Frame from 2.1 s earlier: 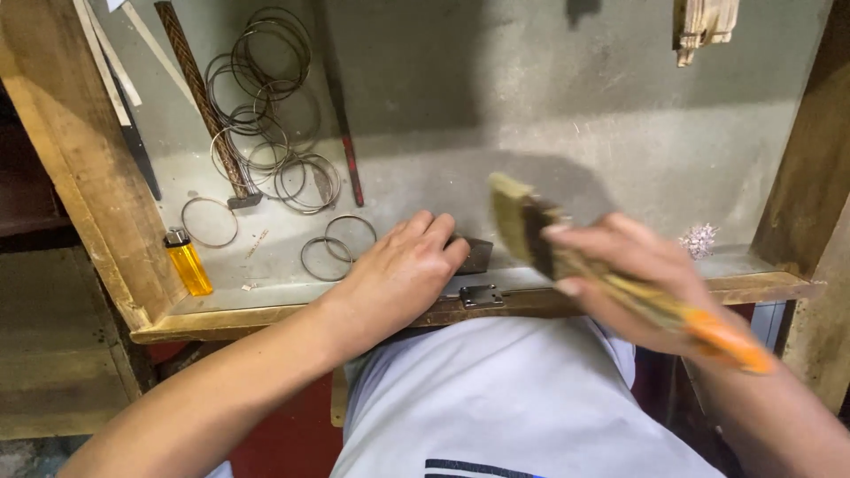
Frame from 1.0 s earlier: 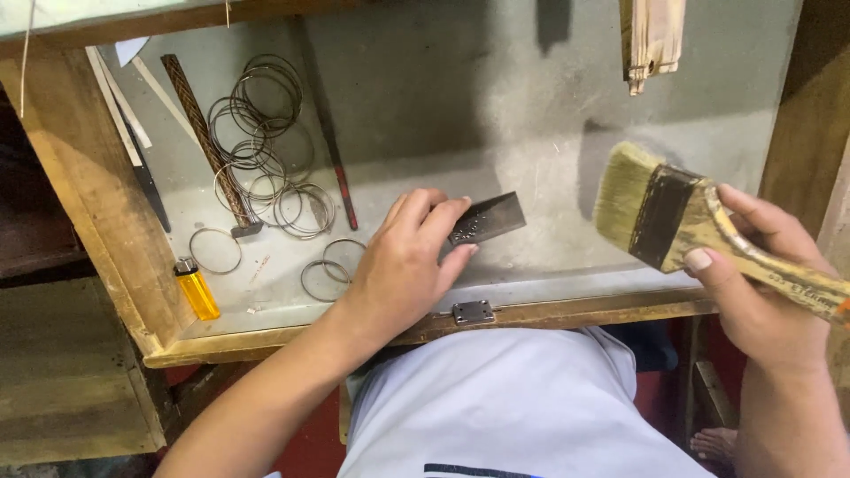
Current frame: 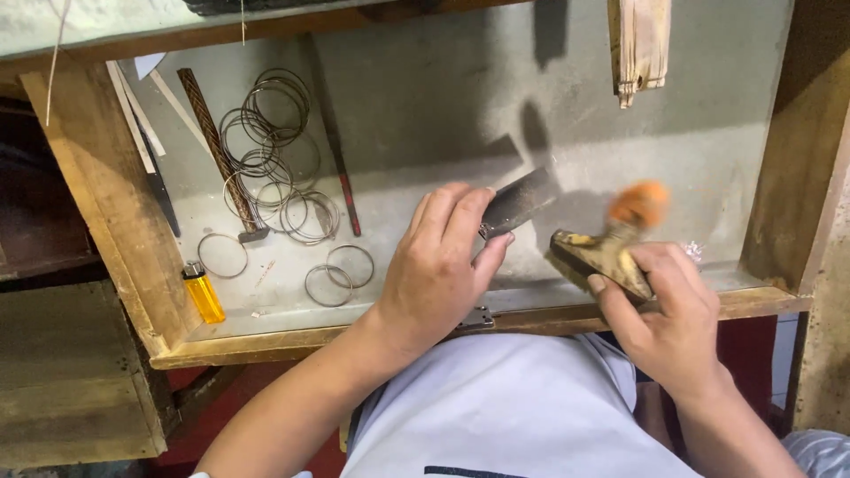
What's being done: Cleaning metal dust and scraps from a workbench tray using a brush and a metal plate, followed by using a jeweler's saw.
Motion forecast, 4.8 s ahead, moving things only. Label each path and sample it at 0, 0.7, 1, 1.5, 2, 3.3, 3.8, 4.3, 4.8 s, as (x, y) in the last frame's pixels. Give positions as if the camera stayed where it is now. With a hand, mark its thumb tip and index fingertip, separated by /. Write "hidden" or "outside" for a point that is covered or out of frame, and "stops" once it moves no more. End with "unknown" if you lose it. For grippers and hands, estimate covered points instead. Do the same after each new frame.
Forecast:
wide paintbrush with orange-tipped handle: (608, 252) (586, 260) (598, 249) (611, 243) (626, 218) (601, 246) (594, 248) stops
small dark folded metal plate: (518, 203) (504, 203) (503, 200) (510, 202) (514, 203) (492, 197) (492, 205) (495, 210) (496, 216)
left hand: (505, 233)/(489, 192) (493, 229)/(482, 192) (494, 223)/(481, 191) (486, 227)/(487, 198) (483, 231)/(491, 201) (484, 228)/(473, 191) (498, 238)/(474, 195) (477, 227)/(477, 200) (484, 228)/(477, 208)
right hand: (606, 276)/(621, 259) (594, 276)/(600, 255) (610, 271)/(627, 249) (636, 262)/(633, 240) (665, 237)/(654, 218) (620, 271)/(625, 247) (616, 269)/(618, 246) stops

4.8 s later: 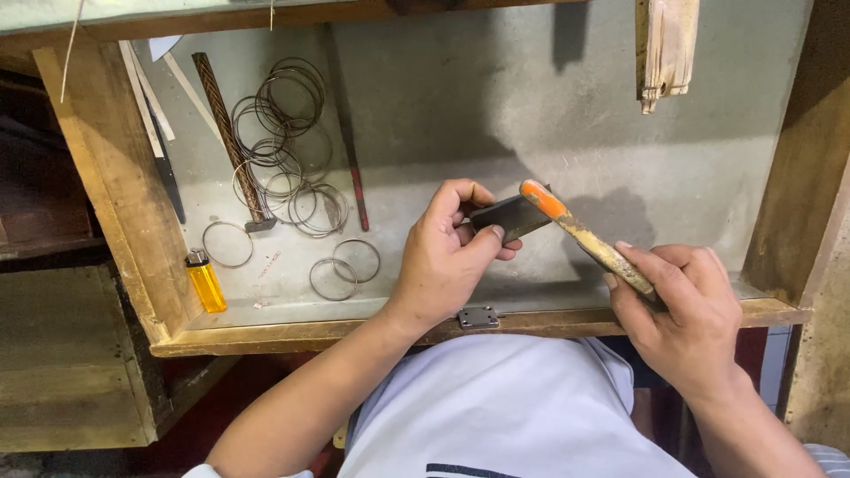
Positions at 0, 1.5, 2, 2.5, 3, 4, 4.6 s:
wide paintbrush with orange-tipped handle: (598, 250) (604, 253) (606, 249) (692, 240) (631, 255) (716, 232) (775, 141)
small dark folded metal plate: (507, 216) (495, 217) (501, 216) (480, 199) (481, 209) (486, 207) (462, 191)
left hand: (495, 229)/(490, 208) (472, 237)/(485, 212) (465, 240)/(487, 215) (459, 211)/(455, 190) (461, 223)/(465, 198) (462, 217)/(461, 194) (446, 201)/(448, 171)
right hand: (622, 270)/(625, 249) (640, 269)/(622, 254) (646, 264)/(626, 250) (707, 265)/(715, 232) (671, 268)/(656, 256) (727, 257)/(760, 230) (780, 157)/(817, 153)

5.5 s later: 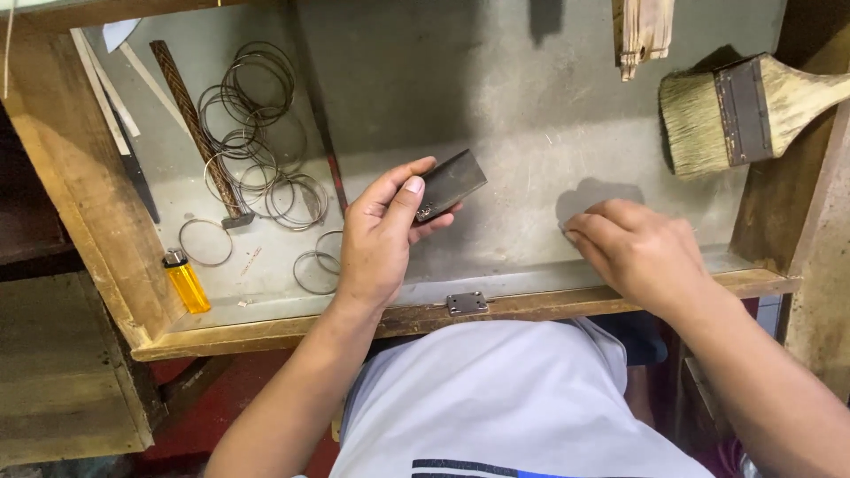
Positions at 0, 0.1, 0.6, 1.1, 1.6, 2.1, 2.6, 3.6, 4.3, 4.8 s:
small dark folded metal plate: (448, 186) (448, 186) (476, 206) (480, 213) (461, 206) (462, 207) (459, 206) (459, 206) (480, 209) (501, 225)
left hand: (417, 183)/(434, 162) (417, 184)/(434, 163) (432, 213)/(457, 184) (434, 220)/(460, 193) (418, 212)/(442, 186) (418, 214)/(442, 188) (414, 215)/(438, 187) (416, 214)/(439, 188) (433, 214)/(458, 188) (462, 231)/(492, 199)
right hand: (574, 232)/(576, 221) (567, 228)/(570, 221) (554, 222)/(570, 222) (572, 216)/(581, 212) (568, 248)/(574, 232) (580, 261)/(592, 249) (575, 261)/(588, 249) (572, 261)/(590, 251) (588, 238)/(576, 249) (518, 228)/(521, 223)

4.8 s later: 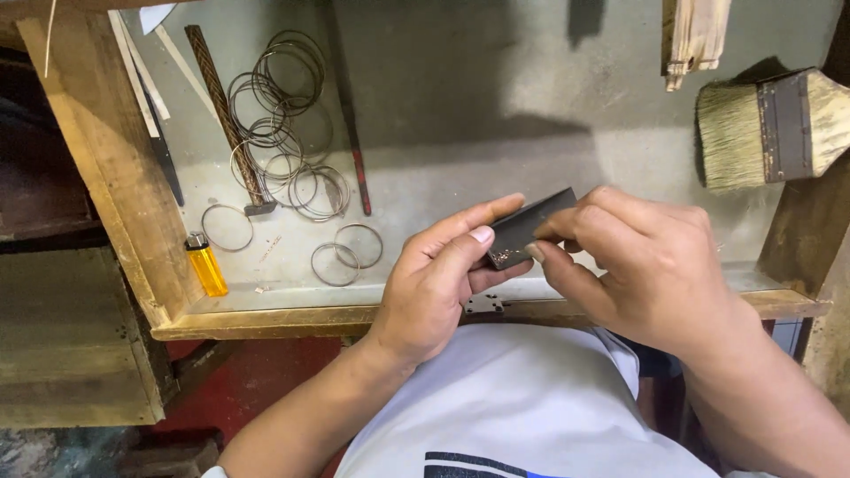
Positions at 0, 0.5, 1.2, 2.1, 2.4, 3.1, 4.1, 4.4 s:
small dark folded metal plate: (527, 228) (518, 253) (524, 242) (544, 266) (562, 282) (587, 304) (545, 240) (509, 221)
left hand: (487, 232)/(519, 202) (483, 252)/(511, 225) (500, 286)/(495, 209) (516, 308)/(510, 240) (526, 328)/(519, 256) (553, 364)/(538, 282) (531, 282)/(505, 220) (507, 247)/(482, 202)
right hand: (546, 234)/(549, 228) (550, 228)/(538, 228) (562, 212)/(552, 214) (602, 243)/(576, 244) (625, 262)/(595, 255) (667, 280)/(624, 274) (599, 224)/(588, 227) (548, 199)/(535, 206)

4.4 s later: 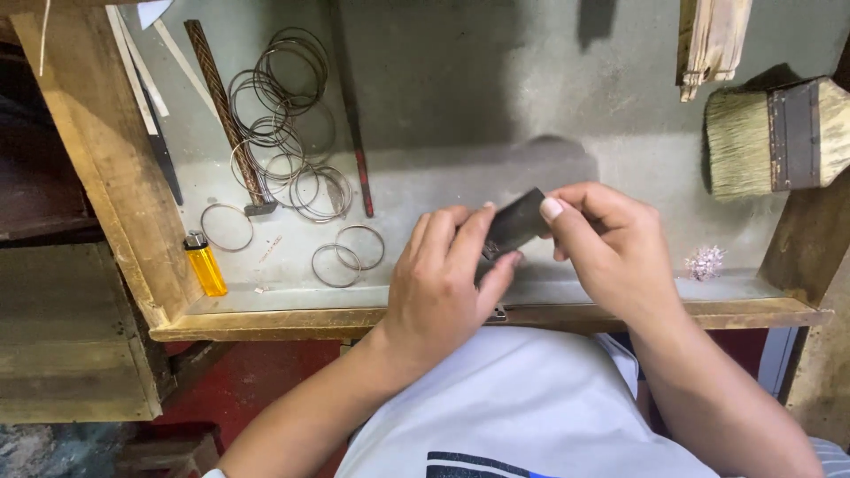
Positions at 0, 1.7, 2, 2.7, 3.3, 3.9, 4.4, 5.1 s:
small dark folded metal plate: (514, 226) (420, 114) stops
thin straight metal wire: (44, 36) hidden hidden (413, 106) (455, 95) (481, 95) (485, 101) (485, 102)
jeweler's saw: hidden hidden hidden hidden (824, 186) (780, 180) (746, 177) (742, 180)

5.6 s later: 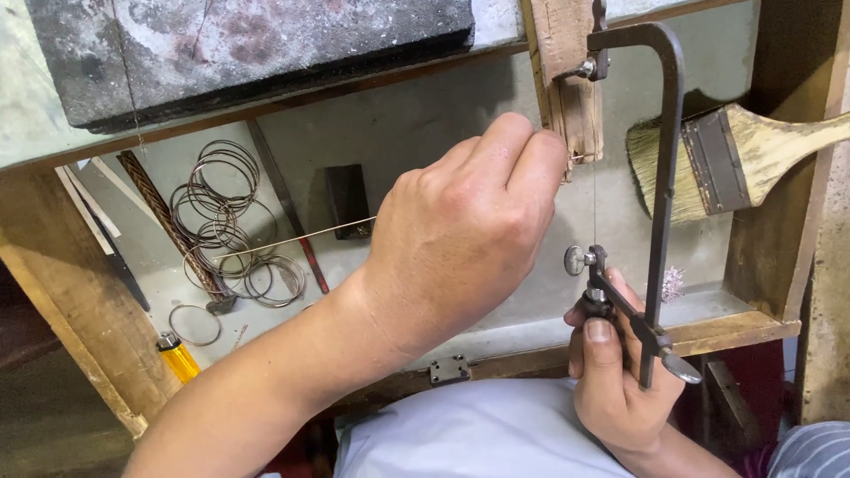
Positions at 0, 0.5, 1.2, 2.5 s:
jeweler's saw: (661, 219) (661, 216) (658, 218) (658, 177)
left hand: (498, 165)/(519, 193) (502, 166)/(520, 195) (497, 165)/(518, 196) (523, 159)/(535, 177)
right hand: (603, 326)/(615, 277) (601, 323)/(612, 275) (597, 320)/(609, 270) (608, 283)/(616, 230)

